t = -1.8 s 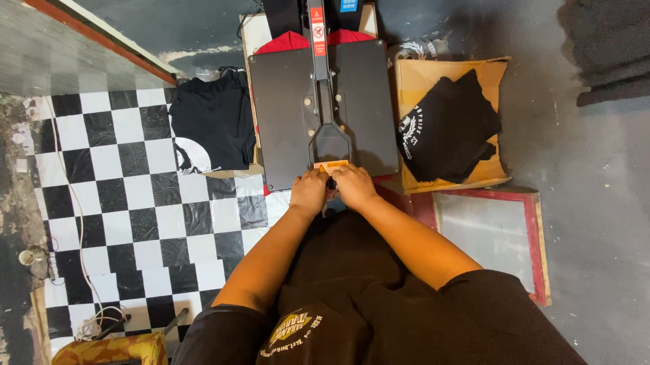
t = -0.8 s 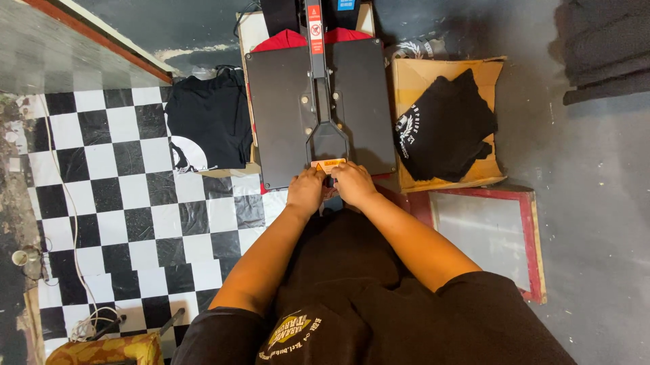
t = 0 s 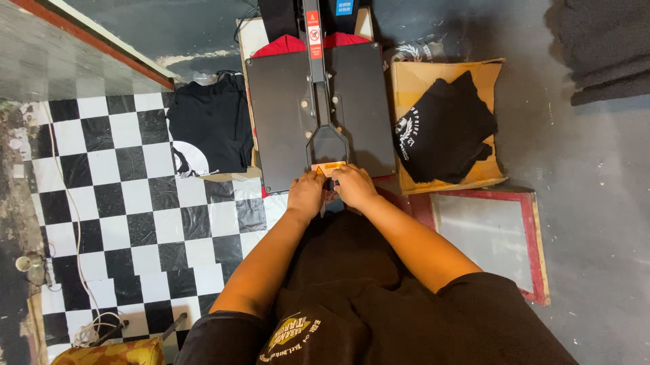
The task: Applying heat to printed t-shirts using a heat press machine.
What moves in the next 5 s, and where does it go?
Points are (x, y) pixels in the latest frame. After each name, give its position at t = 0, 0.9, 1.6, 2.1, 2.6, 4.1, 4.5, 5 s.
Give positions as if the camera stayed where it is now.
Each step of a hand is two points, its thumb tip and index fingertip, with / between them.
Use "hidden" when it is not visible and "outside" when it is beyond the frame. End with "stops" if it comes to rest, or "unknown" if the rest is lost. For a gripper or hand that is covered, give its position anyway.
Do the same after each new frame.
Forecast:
black heat press lid with lever handle: (321, 114) (321, 112) (322, 101) (315, 116) (308, 94) (320, 84) (320, 84) hidden
red Santana Community t-shirt: (286, 46) (286, 46) (286, 46) (286, 46) (286, 46) (286, 46) (312, 174) (308, 162)
left hand: (318, 191)/(322, 181) (317, 185)/(321, 177) (326, 185)/(328, 172) (307, 95)/(296, 61) (275, 5)/outside (306, 180)/(295, 163) (268, 203)/(253, 187) (253, 197)/(243, 190)
right hand: (335, 188)/(335, 181) (340, 182)/(335, 176) (348, 185)/(345, 171) (334, 88)/(337, 52) outside (317, 194)/(315, 170) (374, 186)/(387, 168) (382, 172)/(388, 169)

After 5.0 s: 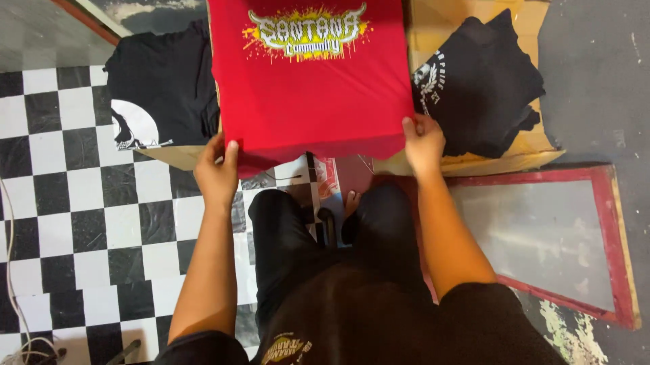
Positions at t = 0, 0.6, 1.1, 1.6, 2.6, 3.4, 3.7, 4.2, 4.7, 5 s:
red Santana Community t-shirt: (313, 71) (313, 78) (316, 114) (314, 110) (314, 110) (314, 110) (314, 110) (314, 110) (319, 108) (319, 103)
left hand: (235, 143)/(222, 135) (237, 150)/(233, 150) (243, 201)/(239, 196) (298, 124)/(285, 100) (305, 128)/(283, 97) (321, 146)/(310, 113) (316, 153)/(302, 119) (315, 153)/(302, 120) (263, 197)/(244, 180) (262, 210)/(237, 184)
right hand: (408, 117)/(415, 116) (403, 137)/(414, 133) (409, 184)/(414, 179) (333, 137)/(345, 107) (350, 117)/(364, 88) (327, 144)/(334, 113) (332, 144)/(342, 114) (336, 147)/(341, 122) (397, 179)/(416, 161) (395, 194)/(416, 163)

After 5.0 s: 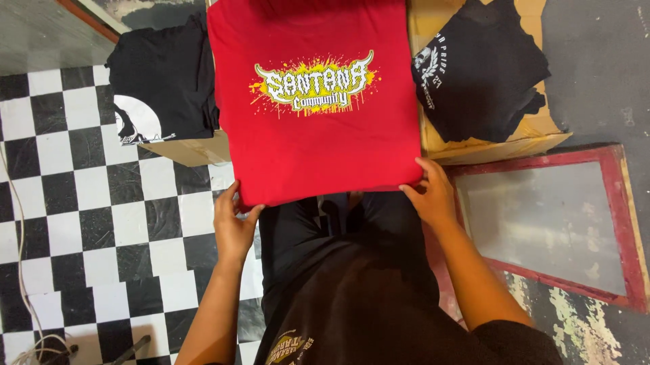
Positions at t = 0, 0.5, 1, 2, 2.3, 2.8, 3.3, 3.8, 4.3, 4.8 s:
red Santana Community t-shirt: (318, 97) (314, 75) (306, 41) (329, 10) stops
left hand: (264, 208)/(239, 182) (255, 184)/(229, 161) (250, 143)/(223, 120) (308, 147)/(294, 109) (300, 145)/(282, 110) (321, 154)/(310, 110) (320, 132)/(309, 77) (350, 21)/outside unknown
right hand: (399, 188)/(419, 156) (405, 162)/(416, 142) (394, 123)/(406, 101) (339, 139)/(340, 100) (358, 134)/(367, 94) (340, 148)/(330, 110) (355, 125)/(345, 80) (395, 0)/outside unknown

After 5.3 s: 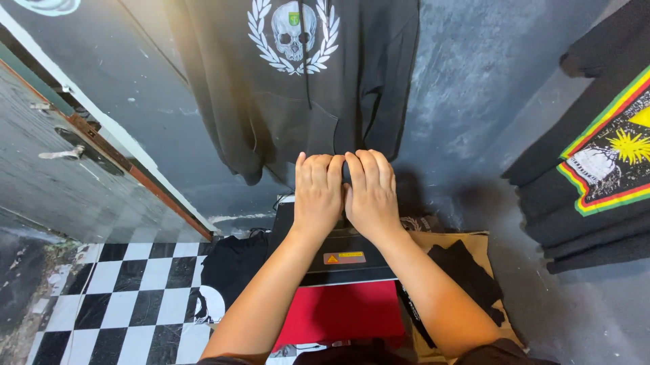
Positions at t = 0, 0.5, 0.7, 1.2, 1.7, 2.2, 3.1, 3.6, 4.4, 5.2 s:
black heat press lid with lever handle: (338, 235) (339, 240) (335, 255) (337, 264) stops
left hand: (343, 184)/(340, 155) (334, 212)/(338, 182) (338, 264)/(341, 237) (333, 328)/(332, 327) (329, 333)/(328, 334) (328, 329)/(329, 330) (332, 328)/(333, 324) stops
right hand: (347, 186)/(349, 154) (358, 215)/(351, 182) (367, 263)/(355, 237) (355, 330)/(356, 324) (347, 329)/(348, 330) (348, 325)/(346, 323) (348, 326)/(347, 324) (348, 327)/(347, 325) (348, 327)/(346, 326) (351, 332)/(343, 324)

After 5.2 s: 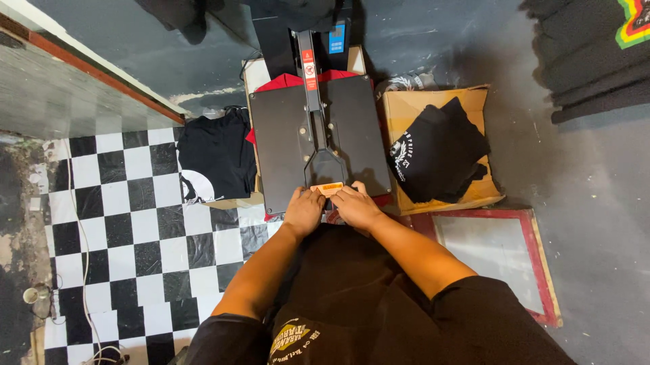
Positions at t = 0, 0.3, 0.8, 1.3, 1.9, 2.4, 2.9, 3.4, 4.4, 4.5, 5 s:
black heat press lid with lever handle: (319, 142) (321, 142) (317, 121) (320, 111) (321, 117) (322, 108) (322, 108) (322, 108) hidden hidden hidden
red Santana Community t-shirt: (284, 81) (284, 81) (284, 81) (284, 81) (284, 81) (284, 81) (284, 81) (284, 81) (311, 161) (311, 168) (313, 198)
left hand: (318, 207)/(321, 197) (322, 217)/(323, 204) (320, 156)/(311, 133) (292, 33)/(263, 3) (288, 33)/(260, 2) (289, 99)/(240, 47) (300, 196)/(292, 188) (304, 215)/(297, 194) (256, 215)/(248, 215) (257, 222)/(248, 223) (264, 257)/(249, 251)
right hand: (340, 205)/(331, 199) (344, 215)/(337, 203) (346, 149)/(347, 128) (331, 18)/outside (324, 17)/outside (344, 106)/(362, 52) (341, 190)/(345, 168) (330, 213)/(332, 191) (375, 198)/(387, 196) (375, 206)/(388, 203) (382, 238)/(394, 233)

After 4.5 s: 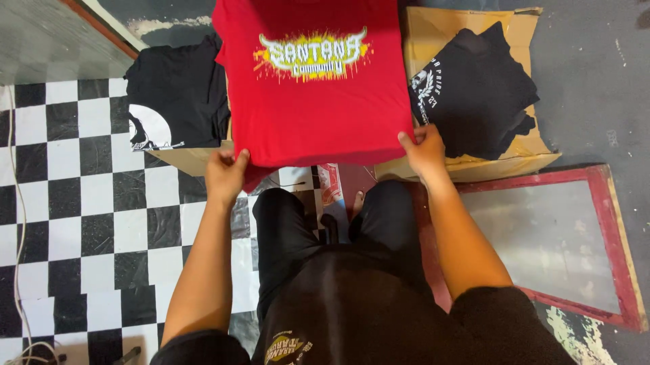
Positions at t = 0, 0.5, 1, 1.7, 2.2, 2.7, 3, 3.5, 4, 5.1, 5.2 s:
red Santana Community t-shirt: (318, 79) (322, 110) (321, 106) (321, 106) (321, 106) (318, 114) (317, 117) (317, 115) (320, 116) (320, 111) (320, 111)
left hand: (246, 151)/(234, 154) (254, 190)/(233, 184) (322, 133)/(305, 101) (321, 135)/(302, 102) (291, 149)/(269, 122) (252, 179)/(230, 160) (243, 181)/(235, 179) (242, 183)/(233, 180) (241, 195)/(232, 194) (310, 151)/(298, 123) (308, 153)/(296, 125)
right hand: (400, 134)/(415, 133) (409, 174)/(424, 169) (338, 134)/(351, 103) (350, 111)/(367, 80) (359, 146)/(374, 116) (398, 162)/(418, 142) (408, 163)/(412, 164) (414, 161)/(419, 162) (416, 162)/(422, 161) (356, 142)/(371, 115) (351, 163)/(353, 136)

